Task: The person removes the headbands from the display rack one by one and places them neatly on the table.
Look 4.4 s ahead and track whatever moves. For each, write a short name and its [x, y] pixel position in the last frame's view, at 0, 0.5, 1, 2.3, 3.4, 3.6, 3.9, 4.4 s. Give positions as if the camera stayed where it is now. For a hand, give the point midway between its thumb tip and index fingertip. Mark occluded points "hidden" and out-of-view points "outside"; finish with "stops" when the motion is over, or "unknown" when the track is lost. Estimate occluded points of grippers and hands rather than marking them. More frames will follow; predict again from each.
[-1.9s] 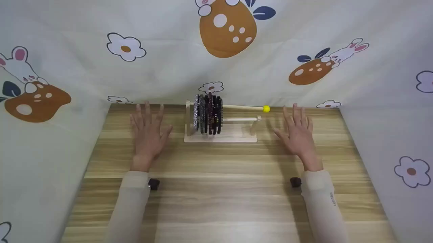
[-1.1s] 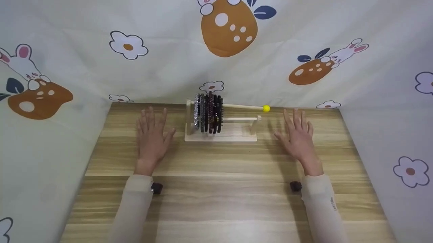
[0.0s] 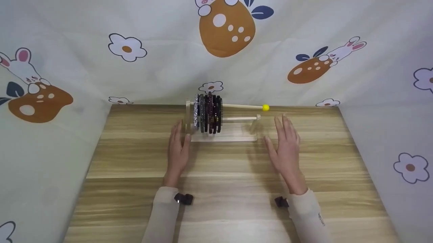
right hand: [268, 129] [262, 130] [254, 130] [224, 123] [218, 120] stops

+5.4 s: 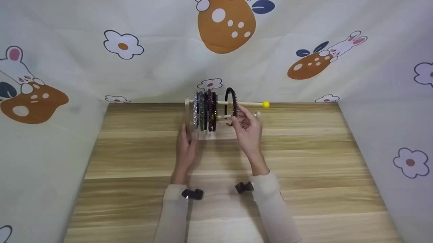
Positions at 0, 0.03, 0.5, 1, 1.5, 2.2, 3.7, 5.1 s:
black toothed headband: [231, 107] [231, 106] [234, 103] [239, 100] [245, 98] [253, 96] [269, 95] [284, 105]
right hand: [232, 113] [232, 113] [236, 111] [241, 109] [247, 107] [256, 106] [274, 105] [282, 118]

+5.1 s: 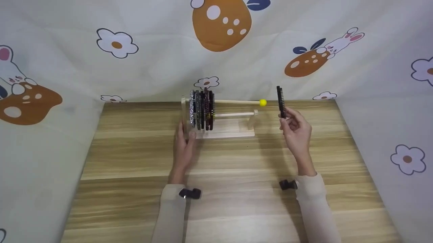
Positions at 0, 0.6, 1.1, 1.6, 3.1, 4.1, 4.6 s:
black toothed headband: [281, 103] [281, 109] [279, 113] [276, 116] [268, 123] stops
right hand: [280, 116] [282, 121] [282, 128] [279, 133] [274, 137] [274, 132] [275, 126]

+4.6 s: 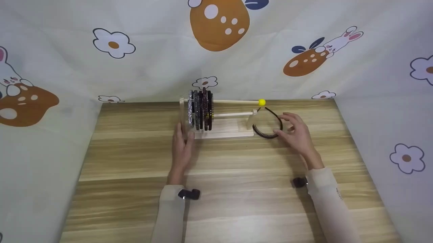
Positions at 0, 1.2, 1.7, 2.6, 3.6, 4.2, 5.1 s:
right hand: [274, 126] [263, 123] [252, 125] [237, 125] [221, 122] [211, 122] [206, 121]

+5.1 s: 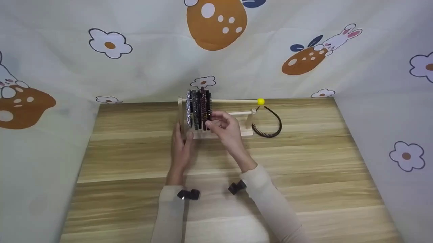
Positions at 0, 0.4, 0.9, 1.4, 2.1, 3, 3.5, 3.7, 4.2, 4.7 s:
black toothed headband: [208, 110] [210, 110] [212, 108] [216, 106] [221, 100] [223, 97] [226, 94] [229, 93] [238, 90] [243, 89]
right hand: [205, 121] [207, 121] [210, 120] [214, 115] [220, 111] [224, 108] [227, 106] [230, 105] [239, 103] [244, 102]

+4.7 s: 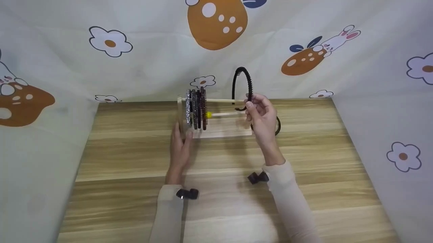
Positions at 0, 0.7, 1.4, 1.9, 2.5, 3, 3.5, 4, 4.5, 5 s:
black toothed headband: [242, 89] [253, 87] [266, 88] [272, 93] [279, 101] [287, 108] [288, 116] [291, 119] [294, 122] [297, 122]
right hand: [244, 102] [254, 100] [268, 101] [273, 106] [281, 116] [291, 121] [293, 129] [296, 135] [301, 137] [302, 138]

